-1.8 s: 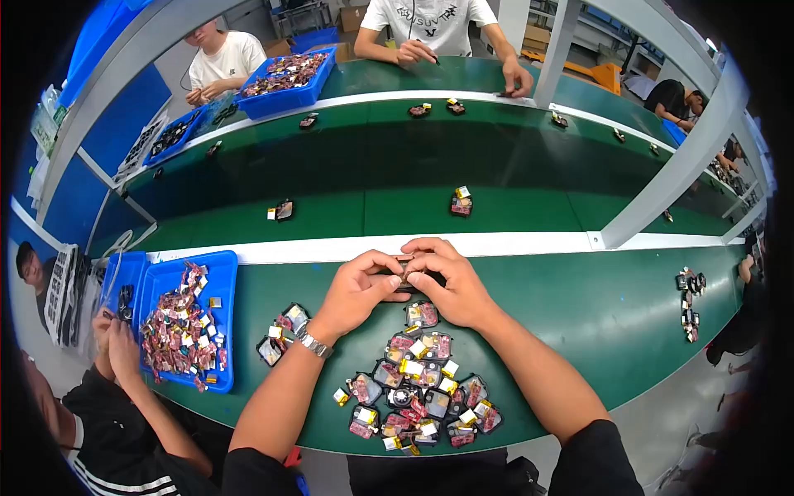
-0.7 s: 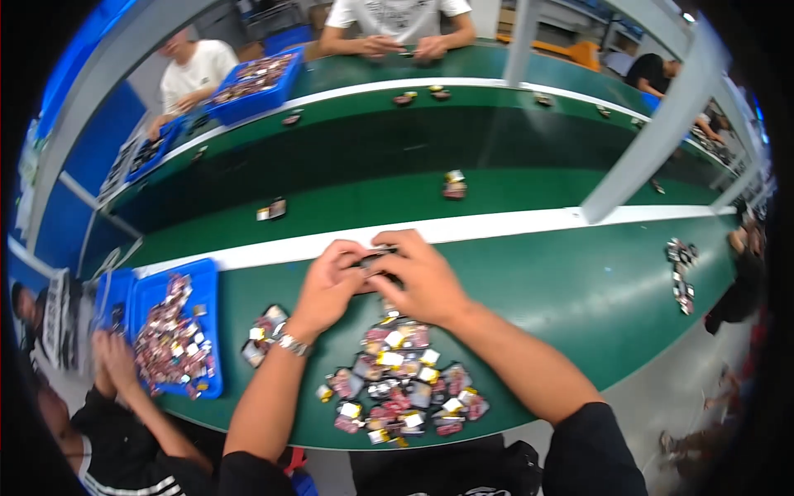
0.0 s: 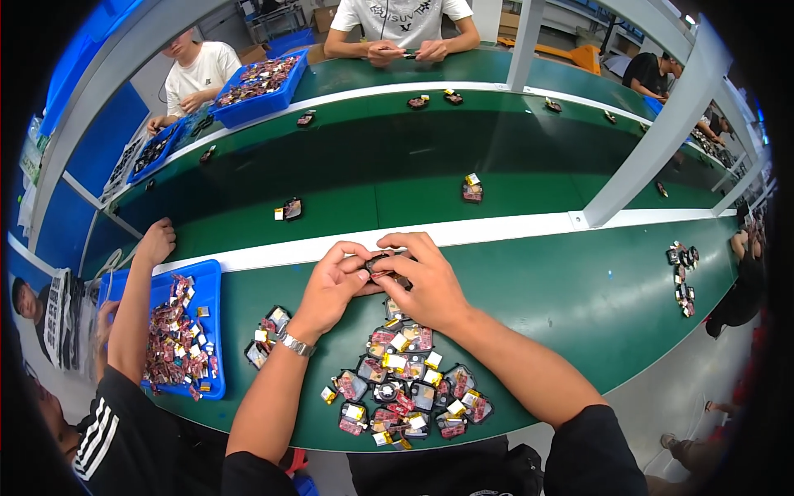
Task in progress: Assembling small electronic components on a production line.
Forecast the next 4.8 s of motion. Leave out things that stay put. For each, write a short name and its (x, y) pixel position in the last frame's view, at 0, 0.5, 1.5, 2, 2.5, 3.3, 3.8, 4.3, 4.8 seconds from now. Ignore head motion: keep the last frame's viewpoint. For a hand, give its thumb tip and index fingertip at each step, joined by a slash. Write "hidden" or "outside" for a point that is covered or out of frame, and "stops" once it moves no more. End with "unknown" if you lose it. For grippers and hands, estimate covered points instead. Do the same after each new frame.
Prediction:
black casing with red circuit board and battery: (382, 267) (359, 257) (388, 265) (385, 268) (388, 267) (382, 264) (378, 267) (357, 259) (366, 254)
black casing with red circuit board and battery: (471, 191) (471, 191) (471, 191) (471, 191) (471, 191) (471, 191) (471, 191) (471, 191) (491, 215)
left hand: (367, 273)/(368, 254) (354, 266)/(349, 248) (370, 269)/(372, 254) (366, 270)/(371, 257) (366, 270)/(372, 255) (364, 270)/(368, 258) (362, 270)/(364, 258) (348, 260)/(349, 247) (355, 257)/(355, 244)
right hand: (384, 279)/(382, 268) (373, 282)/(369, 271) (386, 279)/(383, 270) (384, 283)/(381, 273) (385, 282)/(383, 272) (379, 281)/(375, 271) (378, 281)/(374, 270) (474, 198)/(483, 179) (482, 220)/(490, 190)

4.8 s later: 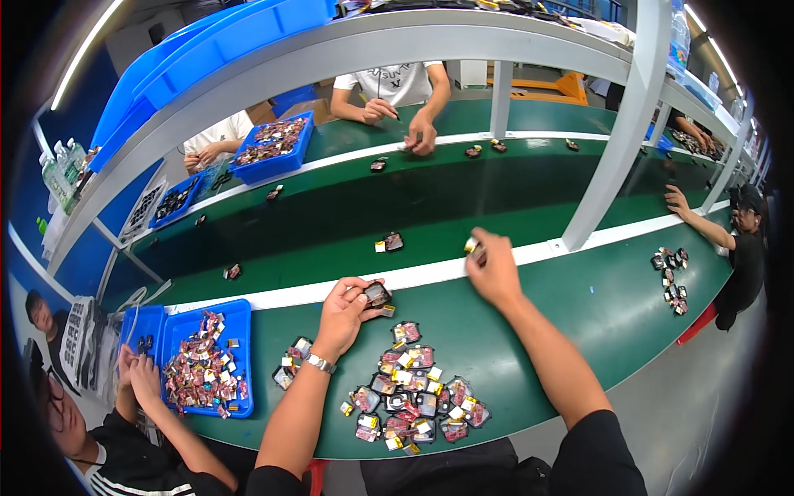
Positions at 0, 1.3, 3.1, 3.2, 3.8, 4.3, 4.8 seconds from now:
black casing with red circuit board and battery: (376, 294) (368, 290) (508, 223) stops
black casing with red circuit board and battery: (478, 252) hidden (429, 316) (429, 316) hidden hidden hidden
black casing with red circuit board and battery: (393, 242) (393, 242) (446, 231) (446, 230) (394, 310) (367, 299) (367, 301)
left hand: (366, 294)/(366, 284) (372, 295)/(375, 283) (378, 295)/(381, 285) (378, 295)/(382, 285) (371, 289)/(385, 285) (379, 299)/(387, 279) (385, 308)/(392, 284)
right hand: (473, 257)/(477, 231) (387, 297)/(384, 289) (451, 234)/(467, 214) (447, 237)/(464, 216) (398, 313)/(394, 272) (394, 311)/(391, 299) (394, 306)/(395, 300)

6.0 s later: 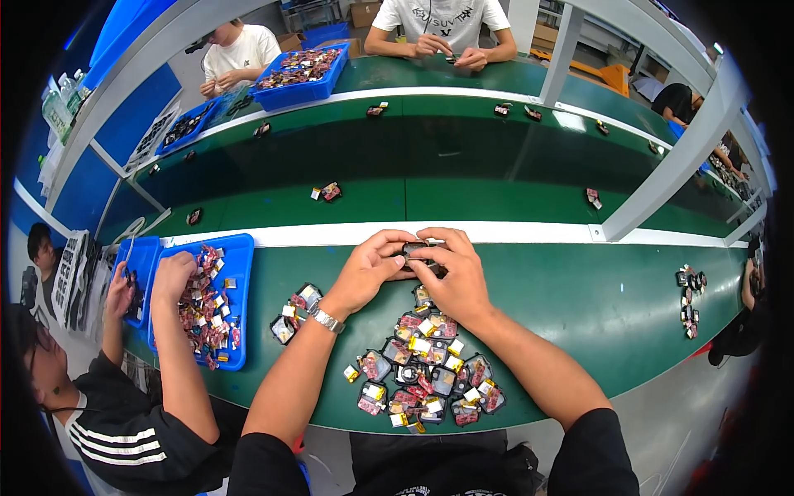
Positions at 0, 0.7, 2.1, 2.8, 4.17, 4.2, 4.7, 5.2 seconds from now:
black casing with red circuit board and battery: (419, 253) (424, 256) (426, 250) (425, 255) (425, 256) (426, 257) (475, 194) (573, 181)
left hand: (404, 257)/(413, 237) (401, 254)/(411, 238) (396, 251)/(405, 237) (403, 250)/(411, 238) (403, 250)/(410, 240) (403, 250)/(410, 240) (393, 242)/(399, 221) (398, 249)/(406, 238)
right hand: (418, 264)/(416, 256) (414, 264)/(411, 255) (414, 265)/(407, 252) (416, 258)/(419, 246) (419, 258)/(424, 253) (419, 258)/(424, 252) (464, 203)/(471, 181) (482, 219)/(499, 202)

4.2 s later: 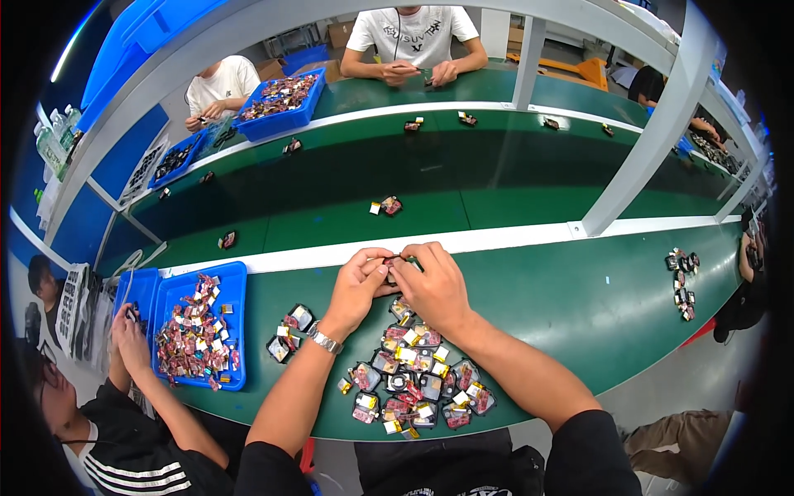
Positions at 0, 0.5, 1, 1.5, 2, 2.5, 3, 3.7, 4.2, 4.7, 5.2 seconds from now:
black casing with red circuit board and battery: hidden (432, 293) (432, 293) (444, 276) (375, 284) (371, 275) (374, 281) (378, 279) (377, 280) (372, 277) (374, 273)
black casing with red circuit board and battery: (395, 270) (441, 207) (535, 183) stops
left hand: (386, 266)/(392, 256) (375, 259)/(380, 239) (381, 265)/(389, 254) (376, 260)/(382, 252) (360, 271)/(376, 262) (363, 281)/(369, 250) (369, 294)/(372, 266) (365, 285)/(369, 266) (361, 281)/(365, 266) stops
right hand: (401, 272)/(404, 266) (440, 215)/(445, 193) (460, 229)/(476, 211) (435, 286)/(441, 249) (386, 295)/(372, 257) (392, 281)/(382, 265) (386, 292)/(384, 287) (379, 290)/(378, 284) (376, 290)/(374, 282) (375, 290)/(367, 279) (376, 282)/(370, 272)

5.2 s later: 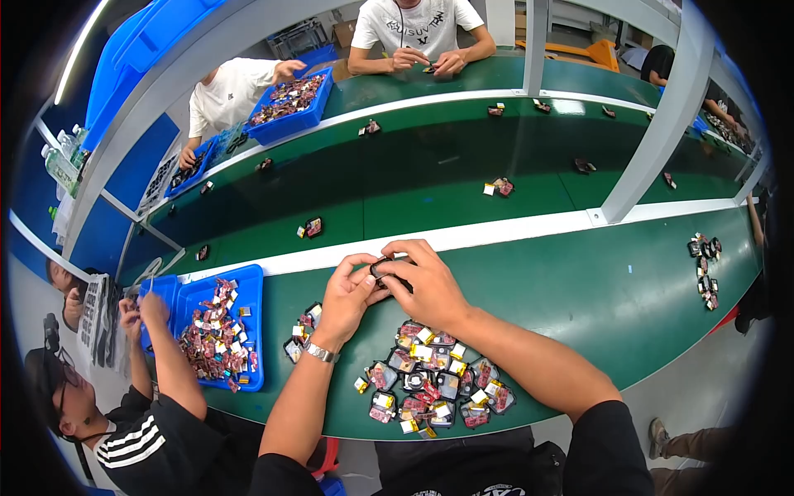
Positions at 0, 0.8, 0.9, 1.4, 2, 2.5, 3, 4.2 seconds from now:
black casing with red circuit board and battery: (386, 270) (385, 275) (387, 274) (388, 264) (459, 188) stops
black casing with red circuit board and battery: (502, 187) (502, 187) (502, 187) (502, 187) (530, 186) (539, 186) (390, 306) (397, 289)
left hand: (373, 275)/(376, 260) (377, 277)/(381, 263) (379, 277)/(382, 263) (372, 273)/(374, 251) (376, 271)/(378, 246) (377, 270)/(384, 252) (396, 282)/(415, 274) (399, 286)/(409, 268)
right hand: (391, 280)/(384, 269) (392, 278)/(391, 272) (394, 277)/(393, 272) (387, 279)/(387, 264) (522, 180)/(528, 158) (526, 196)/(536, 168) (425, 306)/(402, 260) (418, 295)/(415, 285)

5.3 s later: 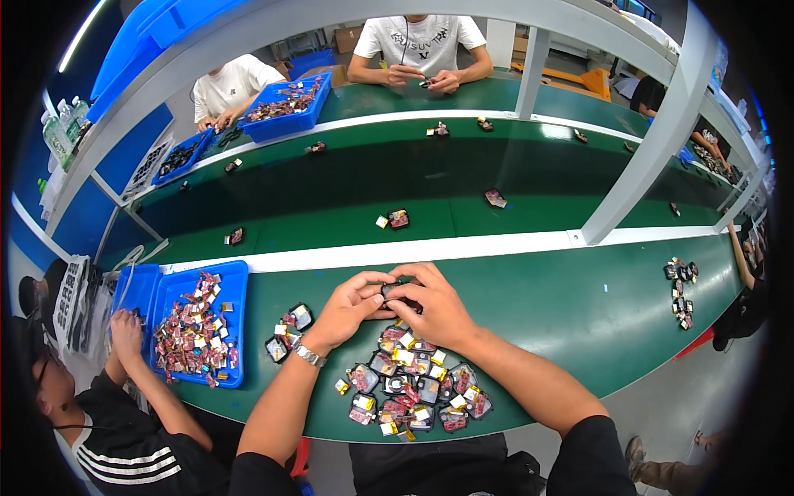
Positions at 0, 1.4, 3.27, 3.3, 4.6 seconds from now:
black casing with red circuit board and battery: (395, 295) (402, 287) (373, 212) stops
black casing with red circuit board and battery: (397, 219) (397, 219) hidden hidden (386, 287)
left hand: (382, 297)/(393, 280) (378, 292)/(387, 276) (355, 274)/(359, 263) (355, 275)/(358, 264) (372, 283)/(385, 266)
right hand: (395, 303)/(393, 296) (395, 301)/(389, 286) (424, 207)/(426, 192) (440, 210)/(443, 194) (405, 293)/(390, 268)

